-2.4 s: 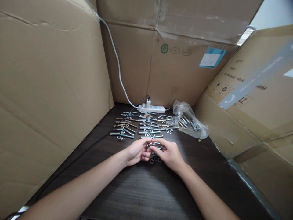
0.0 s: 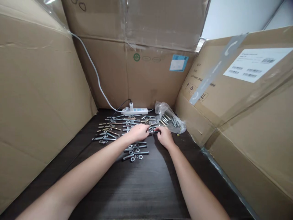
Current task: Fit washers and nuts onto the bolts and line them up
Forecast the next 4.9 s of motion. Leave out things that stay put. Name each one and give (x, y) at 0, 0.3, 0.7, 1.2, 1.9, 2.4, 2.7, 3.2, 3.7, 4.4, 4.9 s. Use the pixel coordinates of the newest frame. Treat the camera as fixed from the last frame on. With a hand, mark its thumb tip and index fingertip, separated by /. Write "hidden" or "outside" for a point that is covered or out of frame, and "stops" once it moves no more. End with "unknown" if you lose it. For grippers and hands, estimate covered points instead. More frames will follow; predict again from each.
silver bolt: hidden hidden hidden hidden hidden hidden hidden (174, 127) (173, 127) (135, 141) (134, 142)
silver nut and washers set: hidden hidden hidden hidden hidden hidden hidden hidden (176, 128) (132, 139) (130, 140)
left hand: (148, 132)/(148, 133) (147, 133)/(146, 132) (154, 138)/(154, 138) (153, 136)/(157, 136) (147, 130)/(147, 131) (129, 128)/(128, 133) (120, 131)/(118, 137) (122, 133)/(121, 138) (123, 134)/(121, 139) (130, 143)/(131, 144) (131, 142)/(131, 144)
right hand: (159, 133)/(155, 131) (159, 132)/(155, 131) (160, 130)/(158, 129) (162, 129)/(158, 128) (161, 129)/(158, 130) (173, 128)/(172, 124) (174, 129)/(173, 125) (172, 129)/(171, 126) (174, 129)/(174, 127) (135, 143)/(131, 136) (133, 145)/(128, 138)

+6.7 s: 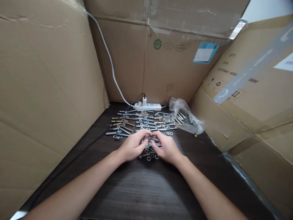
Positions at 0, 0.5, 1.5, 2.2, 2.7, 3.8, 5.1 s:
left hand: (148, 140)/(151, 138) (149, 138)/(152, 135) (149, 140)/(150, 144) (149, 140)/(150, 145) (148, 141)/(154, 137) (149, 141)/(152, 136) (148, 136)/(149, 143)

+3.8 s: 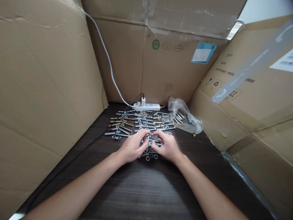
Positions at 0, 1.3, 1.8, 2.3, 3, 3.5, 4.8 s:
silver bolt: (155, 138) (152, 142) (153, 141) (153, 141) (154, 142) (155, 134) (167, 131)
silver nut and washers set: (149, 137) (146, 141) (145, 142) (148, 143) (149, 144) hidden hidden
left hand: (148, 141)/(151, 136) (147, 136)/(147, 143) (146, 136)/(148, 142) (149, 141)/(142, 147) (153, 141)/(145, 149) (151, 141)/(147, 146) (162, 135)/(160, 134)
right hand: (153, 142)/(152, 137) (149, 144)/(145, 139) (148, 144)/(146, 137) (150, 142)/(148, 138) (149, 145)/(146, 140) (161, 133)/(156, 134) (174, 132)/(170, 131)

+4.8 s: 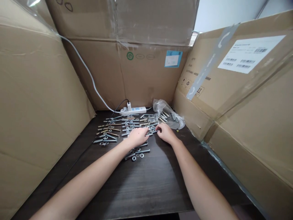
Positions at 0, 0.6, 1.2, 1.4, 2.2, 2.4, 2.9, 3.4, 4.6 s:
silver bolt: (154, 131) (155, 127) (159, 128) (157, 130) stops
left hand: (147, 136)/(147, 135) (151, 135)/(152, 136) (155, 137)/(159, 138) (151, 134)/(156, 134) (148, 140)/(153, 140) (147, 138)/(150, 138) (147, 138)/(152, 139) (131, 134)/(135, 136) (122, 136)/(124, 140)
right hand: (159, 131)/(156, 131) (161, 128)/(157, 127) (163, 126)/(158, 126) (163, 127)/(159, 129) (159, 132)/(155, 135) (159, 132)/(155, 135) (159, 132)/(155, 135) (169, 125)/(165, 124) (168, 119)/(169, 116)

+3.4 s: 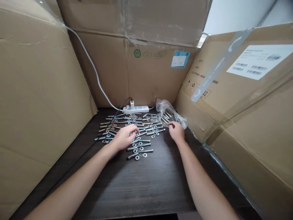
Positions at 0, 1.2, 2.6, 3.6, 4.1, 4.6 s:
silver bolt: hidden (173, 118) (141, 141) stops
silver nut and washers set: hidden (174, 118) (137, 139) stops
left hand: (134, 133)/(139, 135) (125, 135)/(127, 139) (135, 143)/(138, 141) (137, 143)/(138, 144) (135, 144)/(138, 143) (134, 146)/(137, 145)
right hand: (172, 125)/(168, 125) (172, 119)/(173, 117) (138, 143)/(137, 140) (139, 144)/(138, 142) stops

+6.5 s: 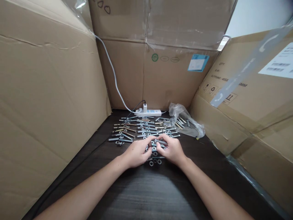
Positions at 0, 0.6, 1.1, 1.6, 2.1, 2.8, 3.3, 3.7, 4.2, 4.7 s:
silver nut and washers set: (156, 141) (155, 140) (154, 139) (153, 142) (153, 142) (153, 144) (154, 143) (153, 143) (153, 142) (147, 144)
left hand: (151, 149)/(158, 140) (151, 146)/(156, 142) (149, 144)/(152, 142) (152, 147)/(156, 142) (153, 147)/(154, 144) (152, 143)/(149, 150) (152, 143)/(153, 145) (152, 146)/(154, 146) (153, 140)/(149, 149) (150, 139)/(150, 144)
right hand: (159, 144)/(157, 142) (158, 145)/(157, 142) (158, 144)/(157, 142) (157, 146)/(156, 143) (156, 147)/(155, 144) (155, 148)/(153, 146) (156, 148)/(154, 145) (156, 148)/(155, 146) (156, 148)/(154, 145) (155, 145)/(153, 140)

